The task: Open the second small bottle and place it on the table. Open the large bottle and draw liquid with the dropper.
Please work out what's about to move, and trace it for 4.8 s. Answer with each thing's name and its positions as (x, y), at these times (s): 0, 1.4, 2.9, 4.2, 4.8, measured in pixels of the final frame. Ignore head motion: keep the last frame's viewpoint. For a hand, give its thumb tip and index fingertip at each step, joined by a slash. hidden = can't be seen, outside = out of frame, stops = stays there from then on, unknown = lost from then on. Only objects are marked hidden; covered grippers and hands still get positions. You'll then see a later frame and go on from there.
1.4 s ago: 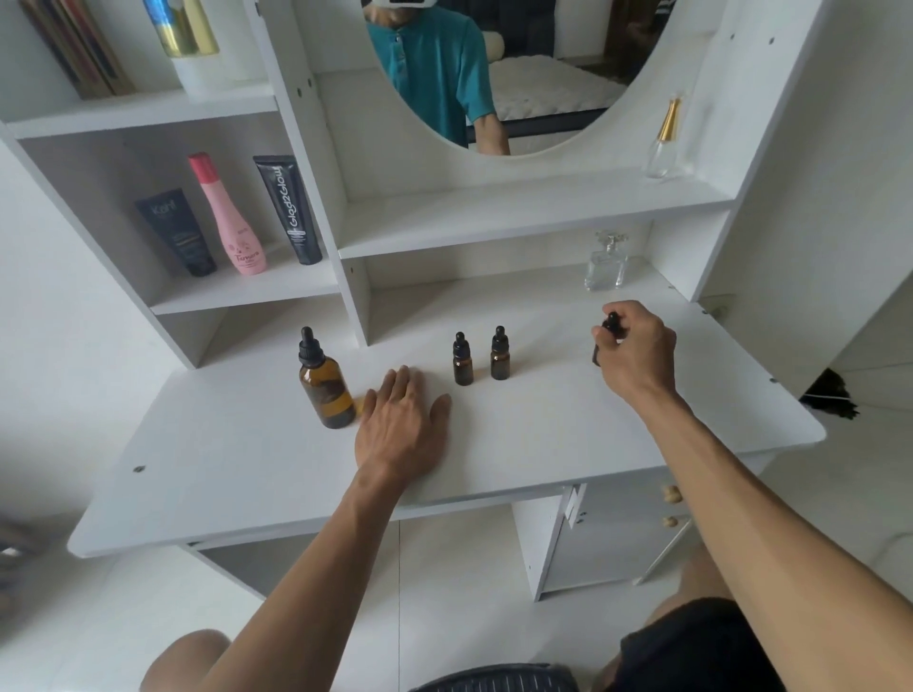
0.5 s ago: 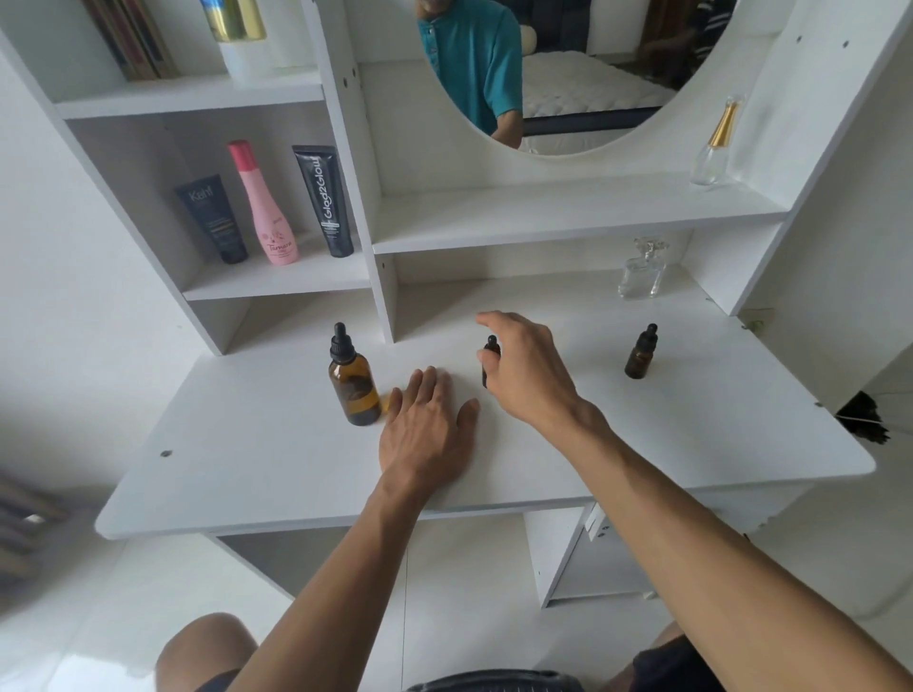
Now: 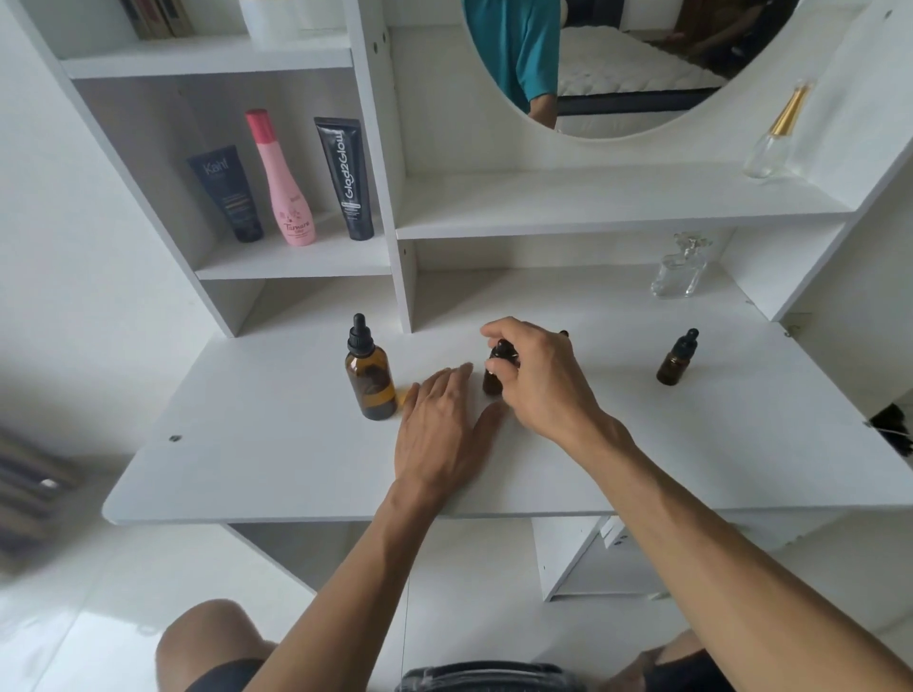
small amber glass bottle: (492, 381) (474, 394) stops
small black dropper cap: (504, 352) (479, 369) (532, 393) hidden (522, 396)
left hand: (499, 398)/(468, 366) (485, 394)/(477, 397) (482, 396)/(471, 396) (447, 415)/(432, 415) (388, 378)/(351, 349)
right hand: (500, 358)/(488, 329) (477, 381)/(470, 357) (523, 398)/(526, 380) (449, 341)/(461, 323) (345, 324)/(356, 325)

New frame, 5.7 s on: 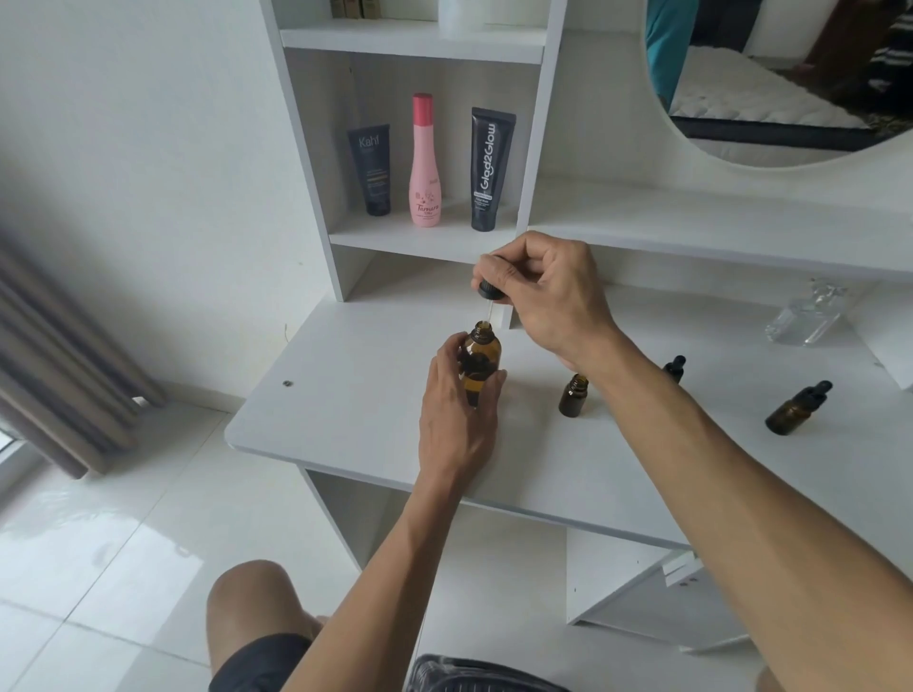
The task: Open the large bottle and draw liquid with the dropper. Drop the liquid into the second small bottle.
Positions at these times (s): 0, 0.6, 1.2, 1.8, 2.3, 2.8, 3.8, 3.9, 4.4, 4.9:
large black dropper cap with glass pipette: (492, 287) (484, 325) (503, 267) (609, 256) (628, 302) (618, 314) (607, 315) (606, 315) (600, 274) (504, 248)
right hand: (484, 264)/(490, 275) (473, 302)/(480, 314) (496, 240)/(498, 242) (613, 221)/(607, 235) (628, 269)/(625, 280) (615, 282)/(614, 294) (599, 283)/(604, 304) (601, 282)/(604, 303) (602, 238)/(602, 250) (497, 211)/(502, 221)

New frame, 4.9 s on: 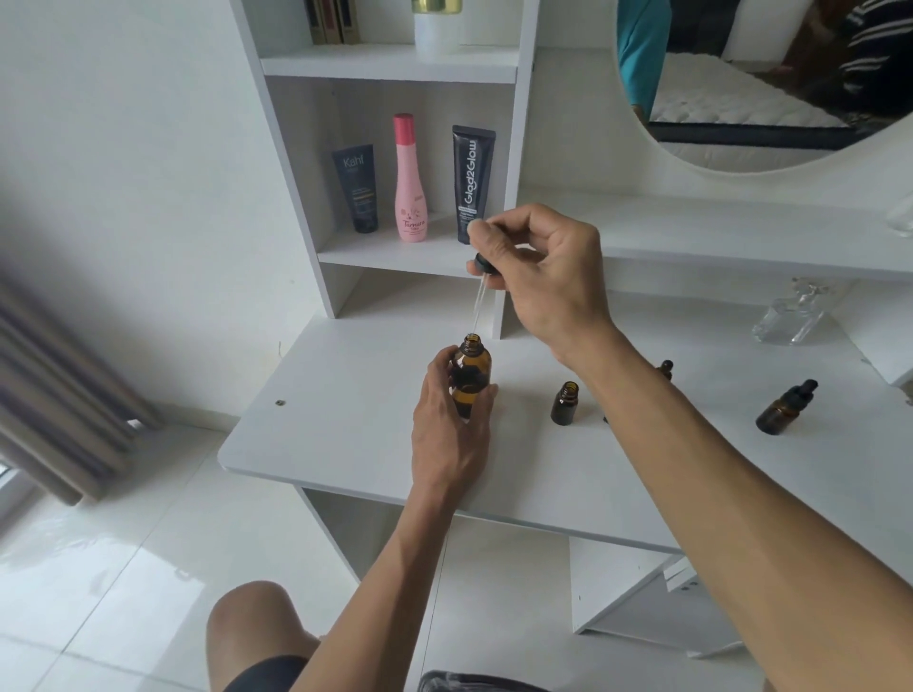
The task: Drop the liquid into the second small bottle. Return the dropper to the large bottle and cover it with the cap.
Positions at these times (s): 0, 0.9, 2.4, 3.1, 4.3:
large black dropper cap with glass pipette: (486, 263) (473, 330) (570, 258) (618, 312) (600, 325)
right hand: (478, 227)/(483, 237) (456, 302)/(466, 319) (570, 218)/(570, 234) (617, 275)/(619, 290) (592, 290)/(598, 314)

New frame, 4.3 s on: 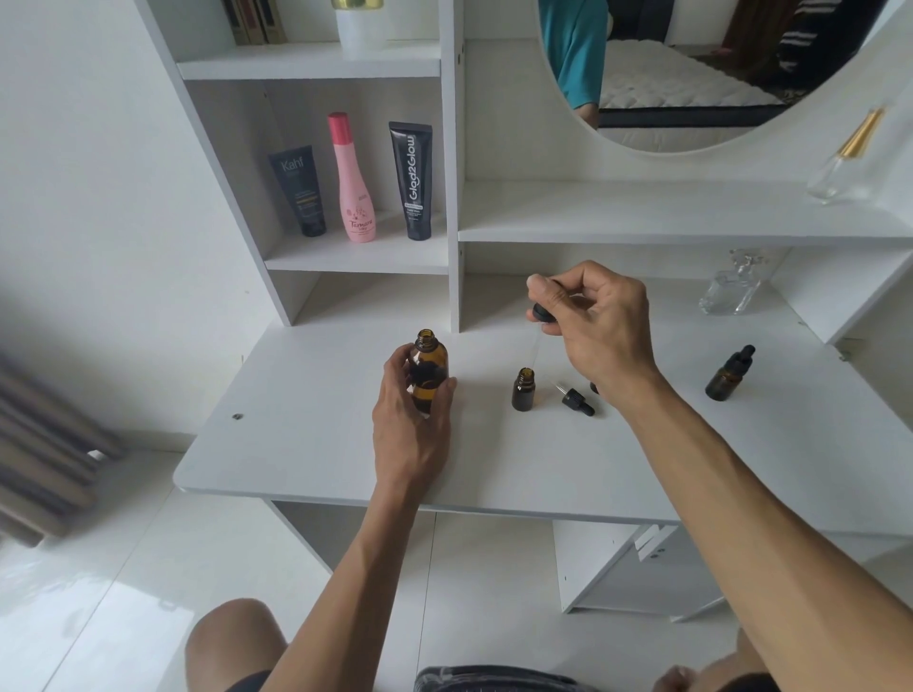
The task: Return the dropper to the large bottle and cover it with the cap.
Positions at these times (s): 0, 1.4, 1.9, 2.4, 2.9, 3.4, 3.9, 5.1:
large black dropper cap with glass pipette: (545, 310) (435, 268) (426, 321) (427, 328) (434, 284) (483, 248) (564, 283) (549, 310)
right hand: (534, 276)/(543, 299) (415, 233)/(427, 250) (405, 293)/(419, 311) (404, 302)/(417, 316) (416, 254)/(427, 266) (477, 207)/(481, 222) (563, 247)/(566, 263) (541, 277)/(548, 297)

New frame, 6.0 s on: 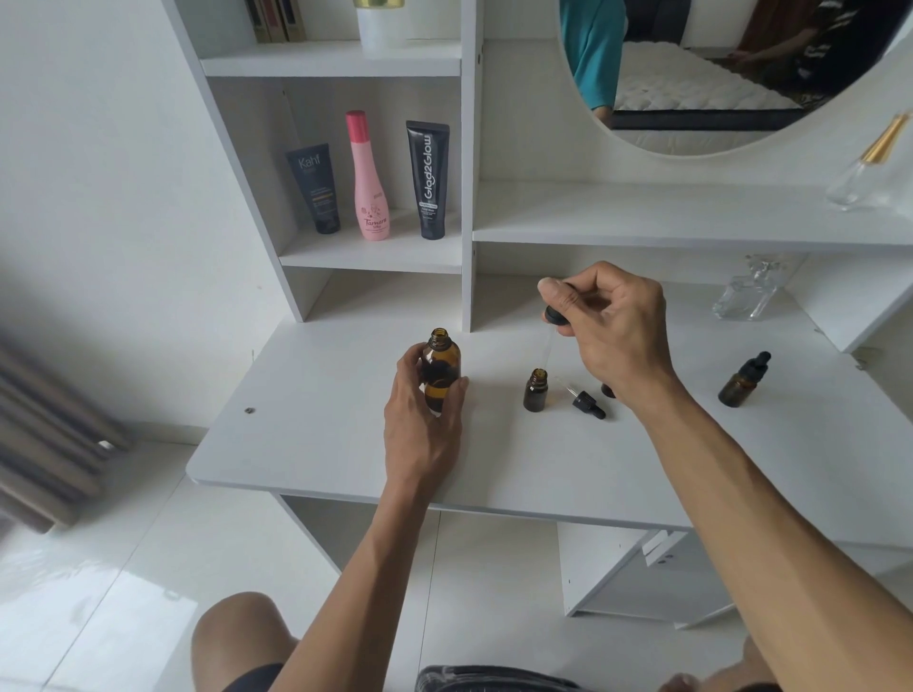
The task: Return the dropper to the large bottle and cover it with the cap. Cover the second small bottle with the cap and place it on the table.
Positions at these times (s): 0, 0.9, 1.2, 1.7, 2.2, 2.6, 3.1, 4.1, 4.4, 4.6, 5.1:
small black dropper cap: (586, 404) (586, 404) (586, 404) (586, 404) (586, 404) (586, 404) (588, 403) (592, 403) (596, 373) (593, 360) (558, 354)
large black dropper cap with glass pipette: (556, 311) (560, 305) (501, 256) (460, 254) (438, 320) (438, 334) stops
left hand: (458, 381)/(432, 347) (458, 380)/(432, 346) (458, 380)/(432, 348) (458, 379)/(431, 347) (459, 378)/(430, 345) (457, 380)/(430, 346) (459, 379)/(432, 346) (496, 399)/(447, 362) (558, 411)/(522, 360) (548, 400)/(522, 368) (545, 397)/(531, 391)
right hand: (545, 278)/(556, 298) (548, 267)/(560, 292) (493, 216)/(505, 232) (443, 216)/(459, 233) (419, 299)/(433, 308) (417, 318)/(433, 323) (452, 305)/(467, 294) (582, 403)/(582, 391) (581, 371)/(583, 356) (580, 364)/(573, 350) (556, 360)/(539, 343)

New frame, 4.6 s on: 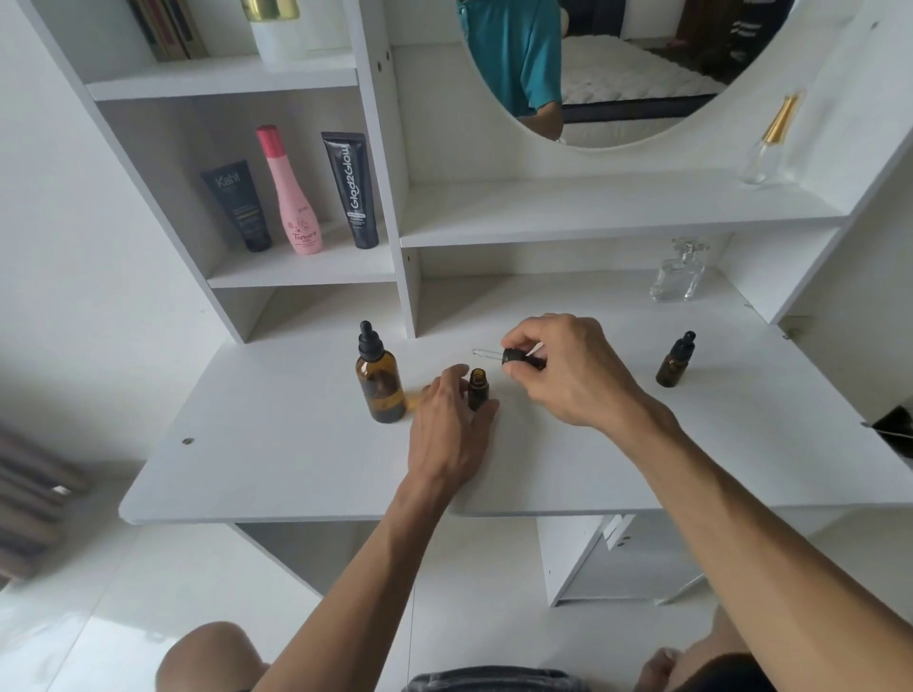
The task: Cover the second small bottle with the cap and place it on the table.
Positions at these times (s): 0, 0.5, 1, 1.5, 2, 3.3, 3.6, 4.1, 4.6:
small amber glass bottle: (478, 391) (476, 391) (473, 392) (472, 393) (469, 395) (472, 396) (470, 396) (486, 392) (612, 376)
small black dropper cap: (518, 357) (485, 354) (473, 370) (473, 370) (475, 370) (476, 370) (477, 369) (492, 363) (627, 347)
left hand: (491, 398)/(465, 369) (488, 395)/(475, 391) (486, 391)/(475, 391) (484, 391)/(475, 393) (483, 393)/(474, 397) (481, 395)/(470, 396) (483, 394)/(472, 399) (490, 405)/(470, 387) (496, 401)/(467, 369)
right hand: (512, 361)/(505, 347) (489, 359)/(472, 343) (471, 374)/(467, 359) (471, 380)/(462, 355) (467, 381)/(465, 353) (466, 378)/(466, 351) (474, 380)/(465, 357) (486, 371)/(488, 357) (618, 350)/(622, 335)

